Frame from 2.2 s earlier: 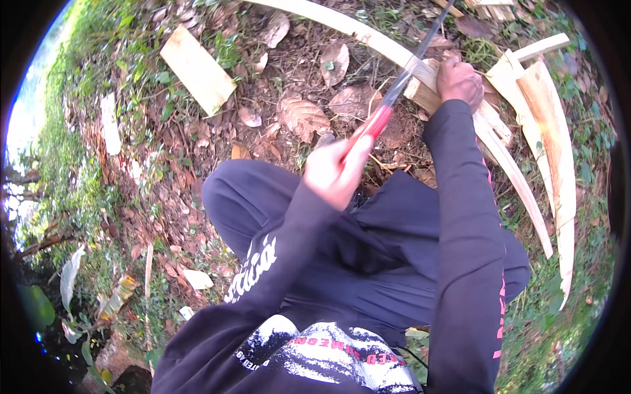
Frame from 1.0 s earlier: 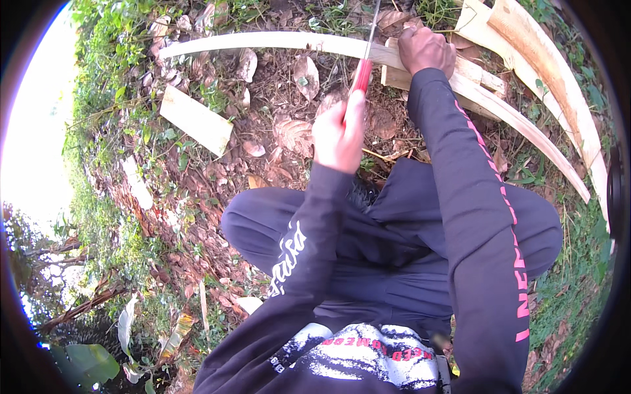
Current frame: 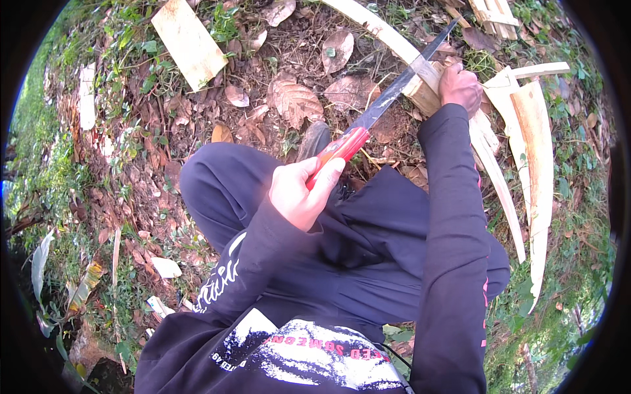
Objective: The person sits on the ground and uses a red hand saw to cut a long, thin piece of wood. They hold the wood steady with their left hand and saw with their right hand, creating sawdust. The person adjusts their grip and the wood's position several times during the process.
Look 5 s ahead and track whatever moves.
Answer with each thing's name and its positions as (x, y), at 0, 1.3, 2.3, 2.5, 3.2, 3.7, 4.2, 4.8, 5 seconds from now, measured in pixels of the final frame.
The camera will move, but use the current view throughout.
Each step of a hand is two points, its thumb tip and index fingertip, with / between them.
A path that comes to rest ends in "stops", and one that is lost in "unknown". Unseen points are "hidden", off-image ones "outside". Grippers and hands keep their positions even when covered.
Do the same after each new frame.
red-handled hand saw: (375, 111) (383, 103) (416, 64) (399, 78) (421, 52) (379, 88) (415, 61) (304, 44) (271, 2)
long thin wooden strip: (424, 69) (430, 70) (414, 70) (408, 66) (408, 63) (413, 58) (416, 60) (421, 64) (420, 73)
left hand: (350, 155)/(346, 164) (354, 147)/(354, 147) (383, 97)/(371, 121) (370, 108)/(359, 135) (384, 84)/(371, 114) (337, 128)/(325, 159) (378, 96)/(365, 119) (203, 163)/(223, 141) (183, 121)/(207, 115)
right hand: (460, 64)/(460, 79) (464, 62)/(462, 80) (452, 60)/(444, 77) (451, 62)/(442, 77) (453, 58)/(441, 73) (456, 55)/(445, 69) (456, 56)/(446, 71) (459, 58)/(453, 68) (474, 88)/(474, 91)

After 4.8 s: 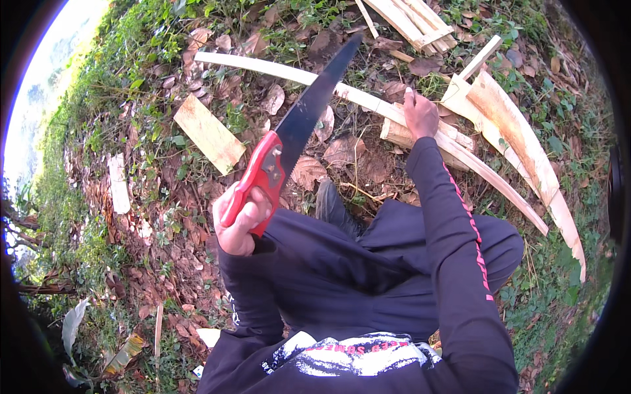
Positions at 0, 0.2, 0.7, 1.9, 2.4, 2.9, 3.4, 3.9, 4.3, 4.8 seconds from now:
red-handled hand saw: (294, 131) (268, 107) (270, 121) (355, 129) (360, 155) (364, 143) (373, 120) (370, 129) (372, 124) (362, 154)
long thin wooden strip: (386, 110) (378, 107) (379, 111) (371, 109) (376, 112) (381, 113) (378, 113) (380, 113) stops
left hand: (252, 209)/(260, 199) (233, 188)/(246, 185) (225, 191)/(256, 189) (338, 183)/(343, 188) (338, 198)/(347, 216) (347, 176)/(347, 201) (352, 156)/(353, 183) (351, 167)/(352, 193) (355, 166)/(355, 192) (342, 191)/(344, 217)
right hand: (411, 92)/(412, 102) (431, 109)/(434, 111) (434, 122)/(438, 128) (401, 98)/(408, 111) (400, 98)/(408, 112) (399, 98)/(402, 112) stops

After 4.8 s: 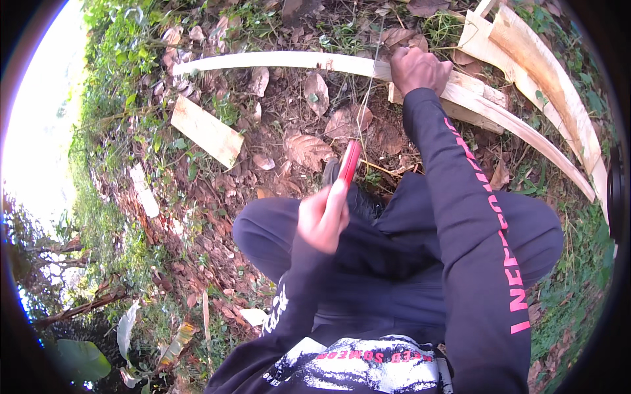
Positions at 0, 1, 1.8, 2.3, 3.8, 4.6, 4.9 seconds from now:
red-handled hand saw: (358, 131) (346, 144) (344, 101) (451, 105) (304, 166) (334, 160) (350, 155)
long thin wooden strip: (382, 70) (383, 69) (332, 387) (332, 387) (376, 135) (376, 114) (378, 110)
left hand: (337, 181)/(344, 211) (334, 238)/(331, 223) (330, 142)/(332, 136) (384, 169)/(378, 158) (296, 240)/(298, 235) (319, 228)/(329, 232) (334, 217)/(341, 221)
right hand: (405, 50)/(410, 65) (407, 49)/(411, 53) (544, 337)/(551, 321) (582, 162)/(568, 181) (462, 137)/(468, 97) (507, 119)/(508, 131) (506, 117)/(508, 125)

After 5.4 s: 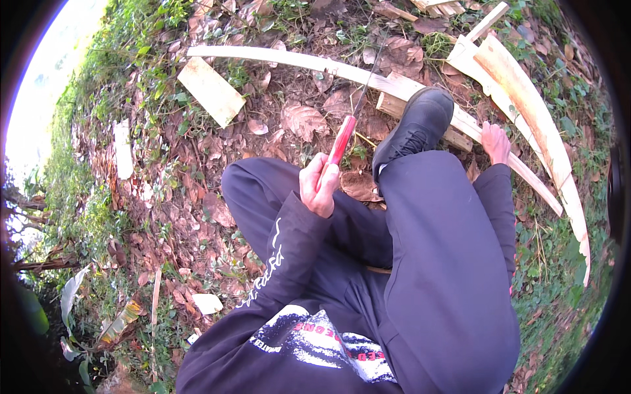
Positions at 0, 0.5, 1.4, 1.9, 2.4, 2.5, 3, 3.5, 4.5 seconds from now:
red-handled hand saw: (356, 109) (365, 88) (360, 96) (351, 128) (332, 162) (351, 121) (362, 87) (368, 98) (349, 130)
left hand: (333, 166)/(335, 170) (342, 141)/(344, 151) (336, 151)/(336, 167) (320, 184)/(324, 196) (306, 211)/(310, 225) (321, 172)/(324, 187) (338, 147)/(337, 159) (337, 159)/(339, 166) (324, 182)/(325, 194)

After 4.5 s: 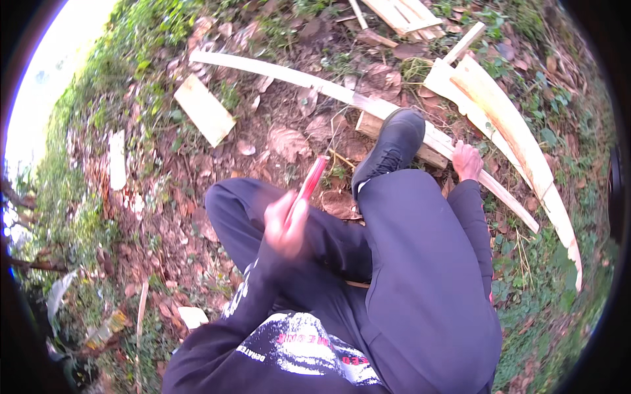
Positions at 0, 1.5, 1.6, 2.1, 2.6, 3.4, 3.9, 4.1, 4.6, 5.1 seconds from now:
red-handled hand saw: (328, 150) (322, 157) (327, 154) (332, 121) (336, 114) (346, 112) (329, 156) (305, 200) (189, 235) (206, 188)
long thin wooden strip: (362, 102) (367, 100) (370, 101) (359, 98) (365, 95) (358, 101) (357, 102) (354, 100) (357, 116) (357, 116)
left hand: (304, 197)/(305, 209) (297, 200)/(302, 209) (304, 196)/(308, 207) (316, 169)/(314, 182) (312, 162)/(311, 176) (325, 154)/(323, 163) (308, 205)/(308, 216) (278, 265)/(280, 273) (199, 324)/(215, 307) (216, 275)/(229, 262)
right hand: (460, 141)/(461, 152) (465, 137)/(469, 148) (466, 138)/(469, 149) (462, 139)/(465, 150) (462, 139)/(465, 150) (460, 136)/(462, 146) (458, 133)/(458, 144) (456, 131)/(457, 142) (505, 123)/(506, 120) unknown

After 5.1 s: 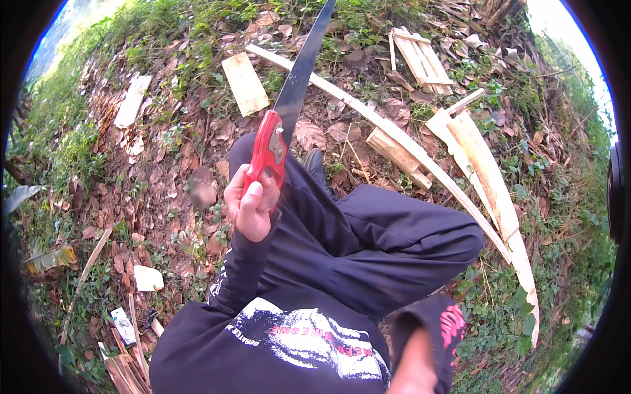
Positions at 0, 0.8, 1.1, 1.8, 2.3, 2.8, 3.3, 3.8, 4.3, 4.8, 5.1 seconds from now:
red-handled hand saw: (289, 104) (360, 113) (359, 128) (366, 123) (375, 111) (371, 120) (353, 134) (353, 128) (358, 126) (368, 118) (366, 122)
left hand: (254, 183)/(265, 181) (331, 146)/(339, 150) (338, 155)/(340, 167) (352, 142)/(344, 158) (359, 129)/(353, 144) (357, 136)/(349, 153) (339, 151)/(336, 166) (334, 144)/(330, 164) (339, 143)/(331, 159) (352, 167)/(351, 155) (350, 164)/(348, 158)

